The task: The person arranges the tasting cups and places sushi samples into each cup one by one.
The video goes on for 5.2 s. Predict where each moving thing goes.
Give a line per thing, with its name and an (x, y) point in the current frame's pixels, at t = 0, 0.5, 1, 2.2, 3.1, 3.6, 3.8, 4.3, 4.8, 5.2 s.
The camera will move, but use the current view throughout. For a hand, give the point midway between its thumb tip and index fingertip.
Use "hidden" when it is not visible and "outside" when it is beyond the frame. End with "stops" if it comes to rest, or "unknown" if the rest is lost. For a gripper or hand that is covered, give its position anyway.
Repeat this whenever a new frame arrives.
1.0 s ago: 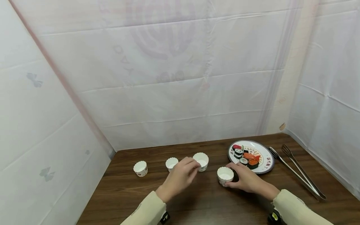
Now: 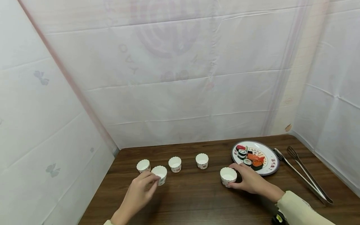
white paper tasting cup: (160, 175) (147, 185) (136, 194) (134, 197) stops
left hand: (153, 182) (141, 193) (131, 202) (129, 206) (137, 190) (158, 178) (167, 175) (186, 173) (200, 172) (209, 173)

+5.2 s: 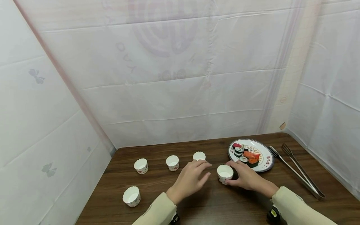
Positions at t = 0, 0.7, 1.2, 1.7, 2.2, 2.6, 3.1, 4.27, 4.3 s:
left hand: (207, 170) (217, 174) (220, 176) (221, 179) (219, 180) (218, 179) (218, 179) (218, 175) (218, 175)

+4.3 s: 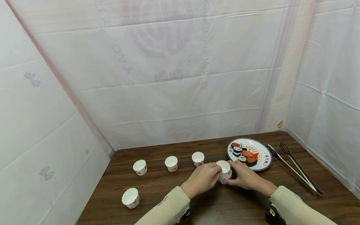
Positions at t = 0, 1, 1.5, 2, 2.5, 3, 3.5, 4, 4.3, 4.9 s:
white paper tasting cup: (223, 169) (208, 162) (187, 165) (175, 171) (168, 179) (168, 185) stops
left hand: (216, 175) (202, 168) (182, 171) (168, 177) (162, 185) (162, 192) (163, 195) (163, 196) (163, 196) (175, 183)

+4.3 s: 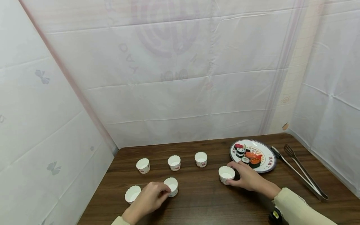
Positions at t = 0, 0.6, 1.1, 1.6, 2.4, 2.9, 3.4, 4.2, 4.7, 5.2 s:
left hand: (166, 194) (177, 182) (193, 177) (205, 175) (217, 177) (221, 179) (221, 180) (219, 180) (219, 179) (218, 174)

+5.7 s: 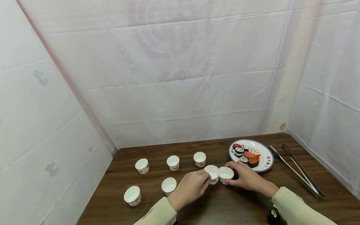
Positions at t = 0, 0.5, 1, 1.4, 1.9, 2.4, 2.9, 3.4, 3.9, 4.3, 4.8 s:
white paper tasting cup: (212, 174) (205, 180) (204, 184) stops
white paper tasting cup: (226, 176) (226, 176) (226, 175) (226, 175) (226, 175) (224, 174) (220, 170) (218, 169) stops
left hand: (205, 182) (199, 188) (197, 192) (197, 193) (197, 192) (197, 188) (188, 186) (168, 180) (145, 179) (135, 183) (128, 189)
right hand: (221, 175) (220, 175) (221, 175) (220, 175) (221, 175) (219, 173) (215, 169) (213, 168) (213, 167) (217, 162) (231, 152)

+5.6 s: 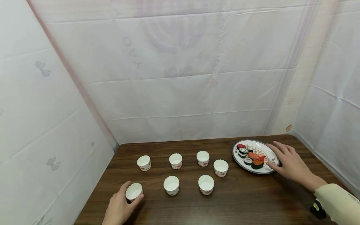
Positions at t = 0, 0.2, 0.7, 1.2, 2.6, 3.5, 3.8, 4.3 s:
metal serving tongs: (303, 174) (303, 174) (303, 174) (303, 174) (300, 168) (299, 152) (293, 148) (279, 147)
right hand: (263, 155) (268, 156) (276, 158) (284, 161) (295, 161) (298, 155) (292, 151) (279, 151)

